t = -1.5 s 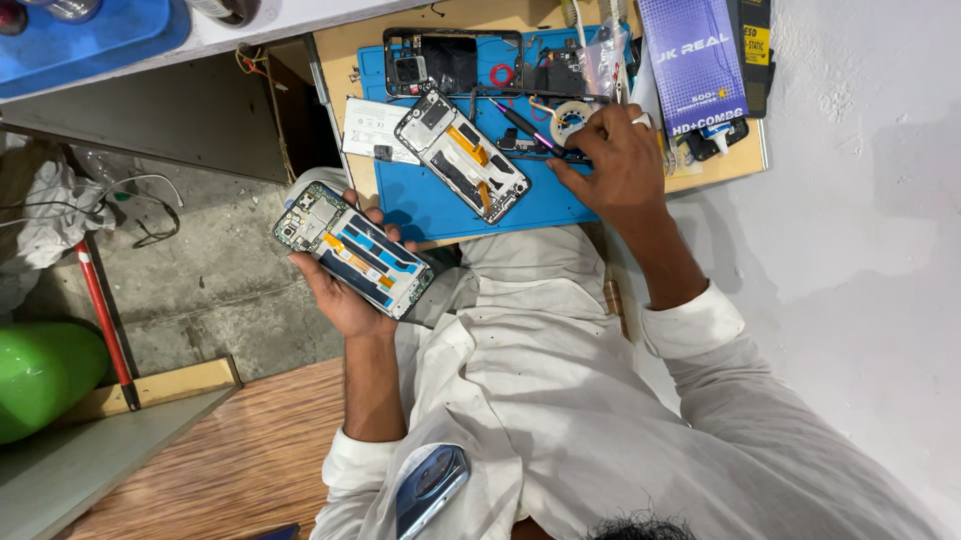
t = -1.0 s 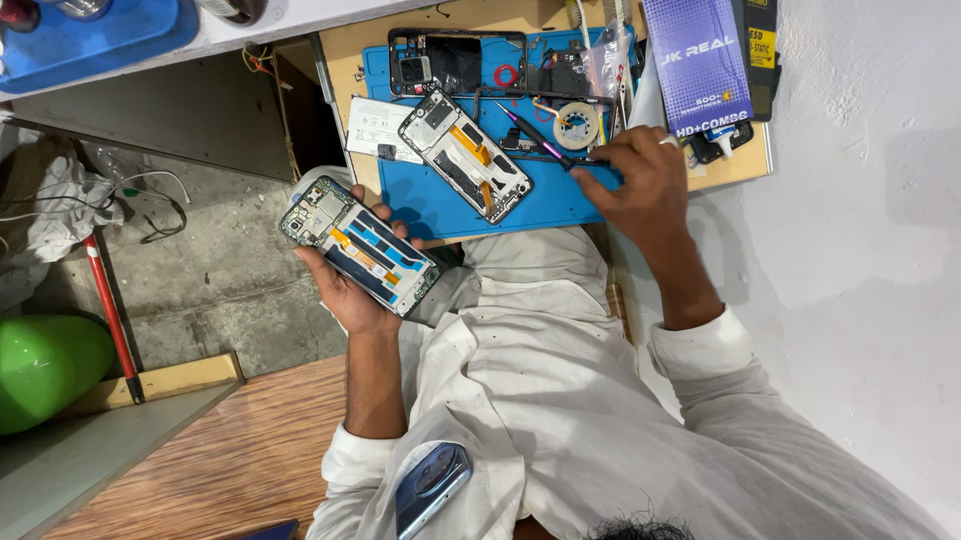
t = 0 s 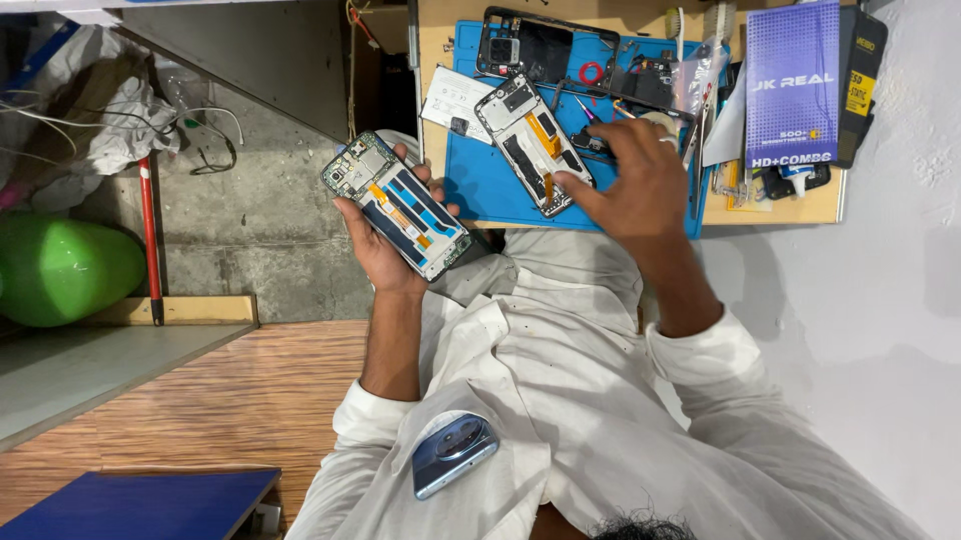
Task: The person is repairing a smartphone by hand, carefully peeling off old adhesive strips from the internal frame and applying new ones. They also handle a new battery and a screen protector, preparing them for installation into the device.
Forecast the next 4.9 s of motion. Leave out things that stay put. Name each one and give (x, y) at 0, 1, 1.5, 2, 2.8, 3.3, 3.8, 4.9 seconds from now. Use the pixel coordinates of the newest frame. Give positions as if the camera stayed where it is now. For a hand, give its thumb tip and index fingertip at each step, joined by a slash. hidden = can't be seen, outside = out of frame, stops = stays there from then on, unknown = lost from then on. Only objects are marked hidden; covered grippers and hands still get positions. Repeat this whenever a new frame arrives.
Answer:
open smartphone with green circuit board: (396, 206) (395, 222) (394, 221) (389, 227) (419, 214) (422, 214) (462, 192) (471, 185)
silver phone frame with orange flex cables: (533, 145) (590, 85) (558, 93) stops
white phone battery: (458, 104) (458, 104) (458, 104) (448, 97) (549, 101) (522, 103) (505, 102) (512, 98)
left hand: (331, 200)/(397, 151) (329, 218)/(393, 167) (328, 221)/(394, 167) (325, 226)/(390, 172) (358, 204)/(424, 156) (365, 202)/(430, 159) (409, 174)/(467, 135) (422, 166)/(479, 132)
right hand: (560, 181)/(594, 135) (582, 130)/(632, 72) (478, 152)/(491, 104) (476, 124)/(472, 87) (581, 107)/(580, 75) (543, 98)/(537, 77) (518, 110)/(529, 67) (507, 93)/(519, 77)

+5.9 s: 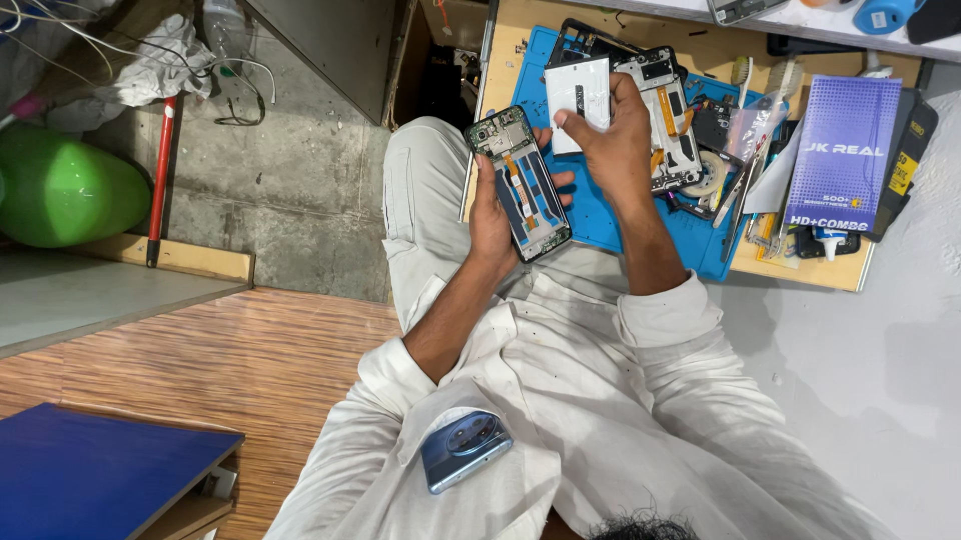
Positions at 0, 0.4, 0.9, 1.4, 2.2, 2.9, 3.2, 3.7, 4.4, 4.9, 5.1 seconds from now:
open smartphone with green circuit board: (518, 183) (516, 182) (518, 182) (514, 184) (494, 188) (508, 199) (507, 199) (503, 201) (514, 182) (509, 173) (507, 172)
white phone battery: (578, 105) (570, 99) (576, 98) (578, 97) (618, 104) (615, 106) (581, 149) (567, 148) (626, 143) (528, 193) (525, 191)
left hand: (475, 156)/(541, 134) (472, 153)/(532, 129) (476, 155)/(542, 134) (469, 157)/(531, 130) (441, 160)/(515, 131) (455, 168)/(536, 140) (447, 172)/(533, 147) (472, 184)/(534, 161) (471, 157)/(537, 119) (436, 165)/(525, 108) (448, 163)/(524, 104)
right hand: (562, 115)/(585, 89) (580, 126)/(577, 87) (558, 126)/(577, 90) (557, 119)/(587, 86) (621, 123)/(653, 77) (649, 113)/(651, 87) (609, 177)/(602, 165) (607, 203)/(612, 127) (612, 185)/(651, 128) (521, 244)/(541, 193) (515, 244)/(532, 195)

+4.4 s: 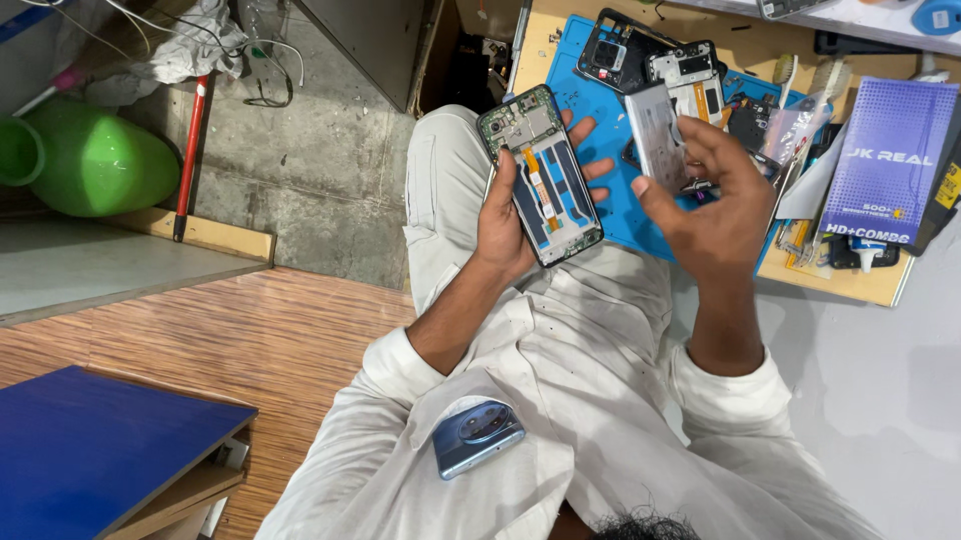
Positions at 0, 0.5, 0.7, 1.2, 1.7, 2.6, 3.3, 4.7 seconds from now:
open smartphone with green circuit board: (539, 175) (535, 166) (533, 164) (527, 162) (547, 191) (575, 233) (575, 241) (526, 178)
white phone battery: (656, 141) (553, 186) (550, 184) (544, 182) (557, 217) (572, 257) (574, 264) (541, 196)
left hand: (498, 147)/(567, 113) (463, 153)/(556, 101) (476, 152)/(555, 97) (544, 179)/(551, 96) (563, 201)/(580, 151) (588, 260)/(606, 216) (588, 263)/(609, 228) (513, 168)/(557, 135)
right hand: (639, 183)/(683, 127) (542, 238)/(566, 187) (537, 237)/(558, 188) (523, 248)/(547, 188) (620, 185)/(635, 136) (610, 233)/(619, 210) (614, 223)/(618, 212) (533, 261)/(548, 220)

